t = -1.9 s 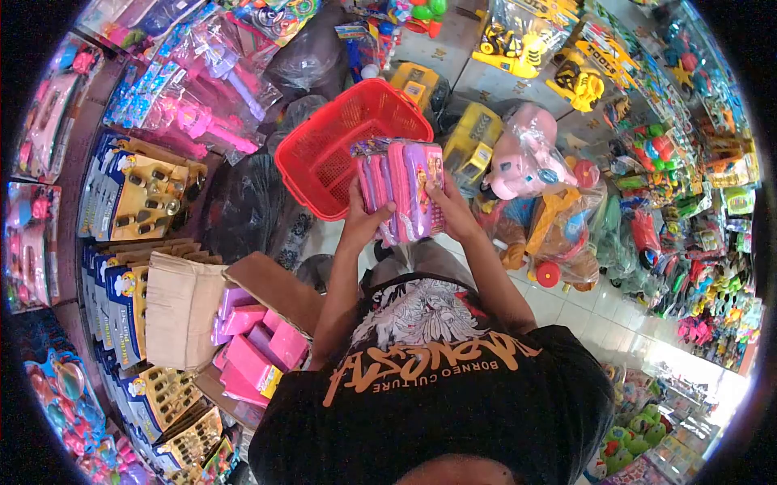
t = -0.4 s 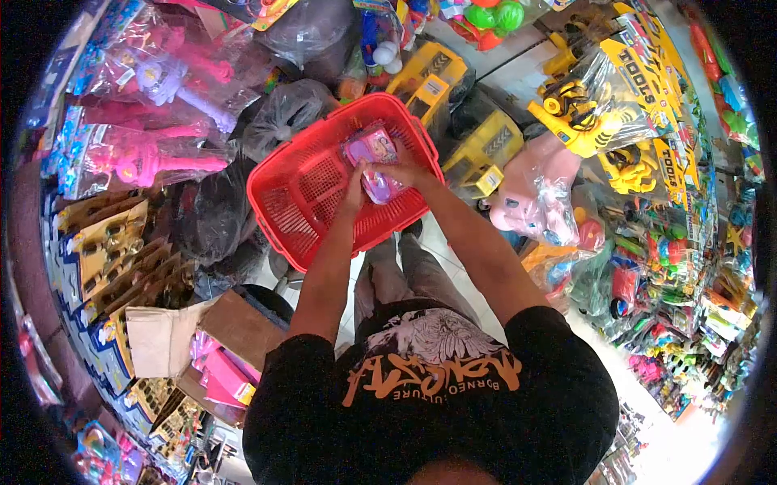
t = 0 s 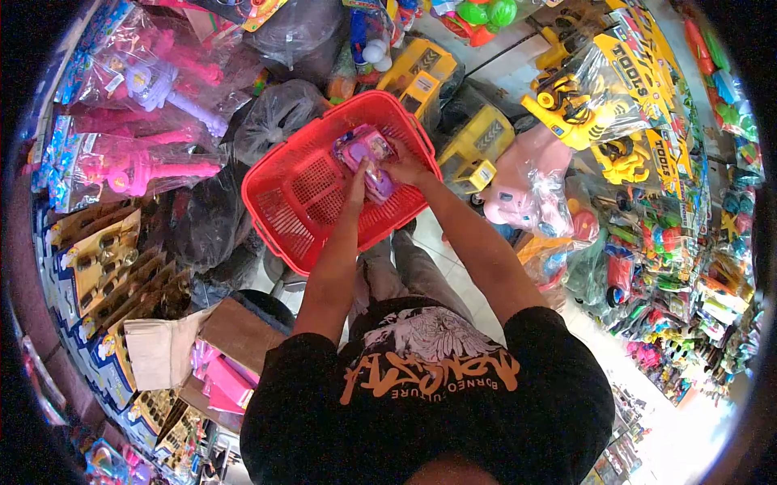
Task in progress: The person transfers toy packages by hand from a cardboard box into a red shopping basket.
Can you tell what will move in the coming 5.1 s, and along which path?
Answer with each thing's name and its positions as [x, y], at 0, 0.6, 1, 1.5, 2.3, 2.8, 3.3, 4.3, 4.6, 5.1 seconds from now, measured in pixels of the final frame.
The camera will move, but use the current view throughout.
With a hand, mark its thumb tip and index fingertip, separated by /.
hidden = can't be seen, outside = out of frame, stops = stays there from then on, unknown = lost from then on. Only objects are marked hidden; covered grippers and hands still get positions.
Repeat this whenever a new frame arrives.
pink toy phone package: [227, 384] [227, 384] [227, 384] [227, 384] [227, 384] [227, 384] [227, 384] [233, 385] [231, 387] [209, 407]
left hand: [364, 162]/[353, 159] [375, 161]/[360, 149] [380, 157]/[353, 149] [387, 161]/[368, 151] [409, 269]/[408, 263] [352, 317]/[346, 311] [329, 357]/[331, 352] [236, 406]/[226, 395] [233, 408]/[223, 399] [196, 422]/[197, 413]
right hand: [375, 163]/[383, 137] [414, 165]/[426, 139] [413, 167]/[427, 138] [422, 185]/[443, 160] [424, 315]/[421, 303] [418, 318]/[410, 310] [366, 317]/[365, 307] [251, 388]/[223, 385] [245, 387]/[226, 383] [206, 419]/[198, 408]

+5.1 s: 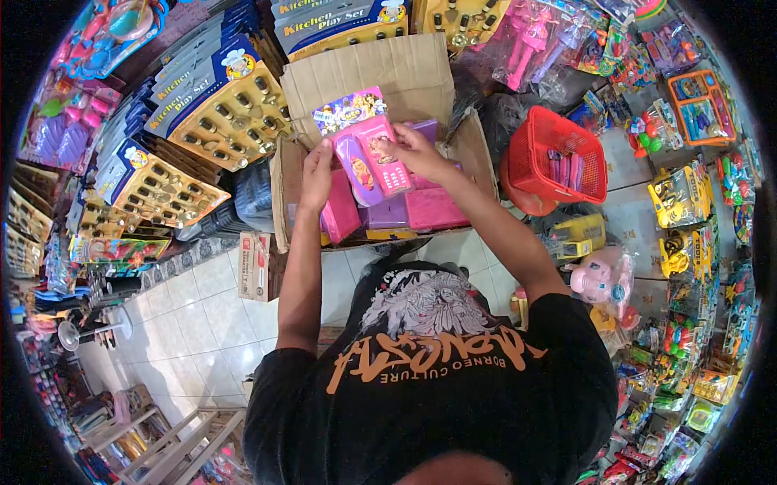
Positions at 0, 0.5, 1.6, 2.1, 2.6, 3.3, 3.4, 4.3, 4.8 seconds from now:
pink toy phone package: [368, 154] [325, 173] [308, 178] [322, 168] [339, 175] hidden hidden hidden hidden
purple toy phone package: [388, 212] [388, 212] [404, 198] [402, 126] [367, 158] [360, 158] [349, 163] [331, 164] [466, 140]
pink toy phone package: [436, 207] [436, 207] [436, 207] [436, 207] [436, 207] [436, 207] [436, 207] [439, 179] [580, 185]
left hand: [331, 142]/[344, 141] [308, 177]/[312, 167] [293, 184]/[291, 175] [310, 174]/[300, 170] [364, 177]/[340, 164] [350, 181]/[334, 164] [339, 183]/[327, 165] [317, 189]/[308, 167] [459, 155]/[448, 130]
right hand: [381, 143]/[376, 133] [383, 174]/[383, 161] [417, 196]/[399, 177] [403, 141]/[417, 123] [386, 194]/[373, 146] [395, 144]/[384, 125] [403, 142]/[397, 128] [463, 152]/[444, 160] [591, 208]/[587, 188]

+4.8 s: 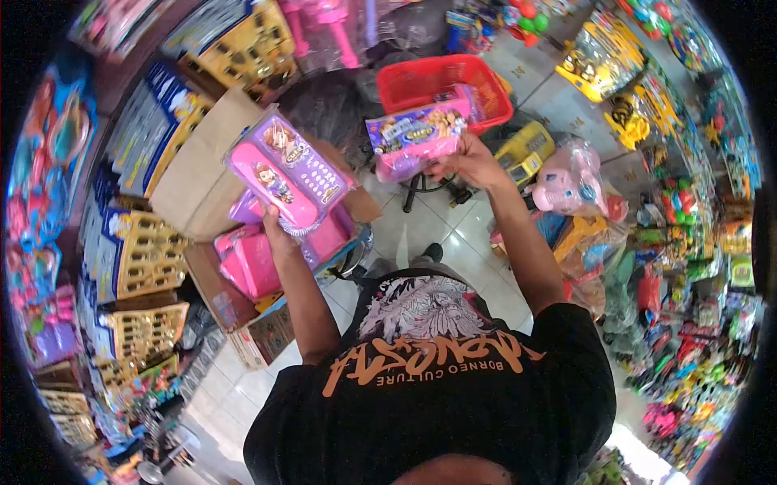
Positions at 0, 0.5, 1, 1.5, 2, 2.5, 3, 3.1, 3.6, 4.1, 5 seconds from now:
purple toy phone package: [289, 173] [453, 135] [482, 124] [458, 80] [438, 71] [424, 99] hidden hidden hidden hidden hidden
pink toy phone package: [419, 139] [560, 159] [559, 131] [509, 60] [463, 60] [443, 92] [446, 99] [445, 99] [439, 117] [440, 125] [442, 108]
left hand: [268, 207]/[267, 179] [431, 147]/[430, 131] [471, 129]/[461, 120] [466, 94]/[446, 83] [444, 91]/[429, 78] [419, 101]/[415, 105] [422, 99]/[430, 104] [421, 100]/[433, 105] [437, 114]/[420, 123] [434, 117]/[423, 128] [440, 99]/[440, 96]
right hand: [444, 157]/[430, 136] [555, 157]/[542, 152] [554, 134]/[547, 134] [509, 68]/[509, 69] [465, 60]/[464, 60] [445, 90]/[447, 88] [450, 104]/[458, 95] [449, 105]/[456, 94] [471, 107]/[476, 93] [472, 110]/[476, 94] [513, 121]/[509, 117]

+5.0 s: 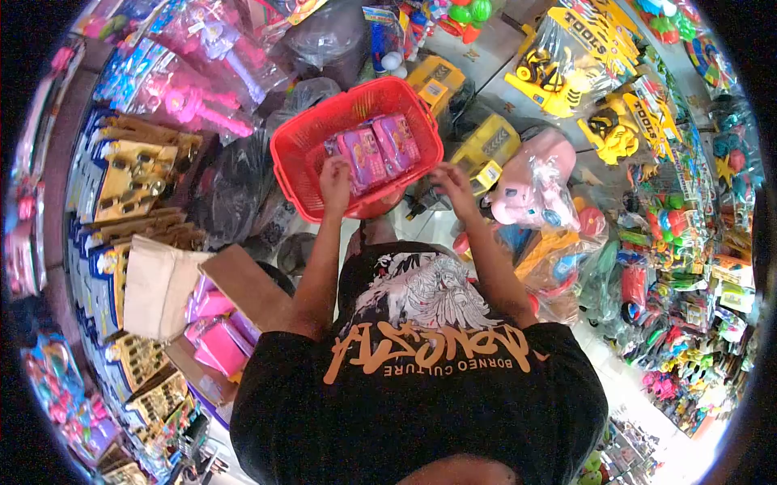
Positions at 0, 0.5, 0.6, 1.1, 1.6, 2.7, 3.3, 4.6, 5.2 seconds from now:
pink toy phone package: [221, 348] [221, 348] [221, 348] [221, 348] [221, 348] [224, 348] [201, 351] [215, 403] [214, 408]
purple toy phone package: hidden hidden hidden [238, 343] [238, 343] [238, 343] [238, 343] [238, 343] [208, 347]
left hand: [342, 164]/[342, 159] [393, 291]/[376, 280] [379, 304]/[361, 298] [367, 357]/[365, 359] [304, 376]/[299, 369] [227, 355]/[214, 349] [186, 382]/[177, 382] [213, 419]/[208, 407] [215, 426]/[210, 413]
right hand: [437, 176]/[435, 166] [449, 289]/[448, 283] [451, 289]/[450, 284] [424, 308]/[420, 303] [309, 365]/[312, 362] [207, 350]/[205, 327] [192, 349]/[185, 334] [243, 334]/[222, 338] [201, 338]/[199, 326]

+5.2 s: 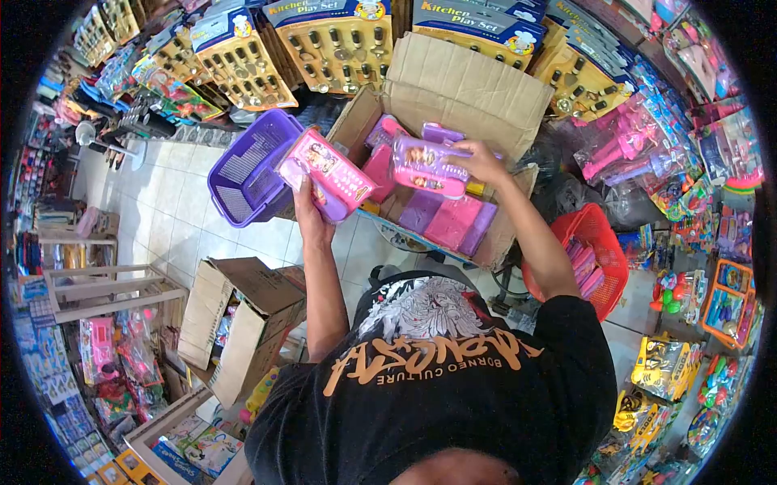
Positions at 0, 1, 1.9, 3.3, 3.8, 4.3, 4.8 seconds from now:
pink toy phone package: [327, 175] [438, 164] [344, 178] [383, 205] [501, 290] [554, 348] [568, 319]
purple toy phone package: [430, 166] [469, 176] [377, 184] [396, 228] [517, 313] [564, 363] [580, 334]
pink toy phone package: hidden hidden [446, 169] [438, 218] [517, 299] [555, 355] [570, 333]
left hand: [300, 179]/[313, 166] [453, 178]/[441, 159] [350, 192]/[356, 172] [393, 222]/[400, 206] [503, 302]/[505, 275] [560, 357]/[559, 338] [581, 333]/[577, 307]
right hand: [445, 159]/[449, 152] [494, 186]/[493, 171] [453, 175]/[468, 148] [438, 291]/[446, 248] [544, 352]/[563, 312] [571, 387]/[585, 367] [587, 354]/[598, 336]

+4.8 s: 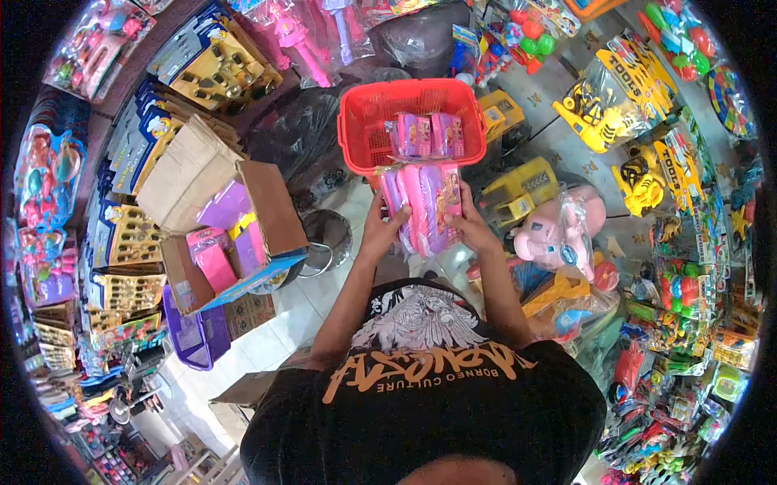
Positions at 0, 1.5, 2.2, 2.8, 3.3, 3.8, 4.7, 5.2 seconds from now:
pink toy phone package: [437, 206] [377, 136] [376, 145] [379, 145] [382, 143] [382, 153] [379, 144] [381, 139]
left hand: [409, 208]/[392, 189] [359, 119]/[366, 129] [358, 127]/[370, 135] [365, 143]/[360, 153] [370, 135]/[358, 137] [351, 148]/[347, 157] [354, 123]/[368, 126] [382, 137]/[359, 126]
right hand: [444, 216]/[453, 179] [373, 130]/[394, 123] [372, 135]/[395, 134] [374, 145]/[389, 128] [378, 146]/[393, 130] [379, 146]/[396, 127] [378, 148]/[392, 127] [392, 147]/[393, 131]

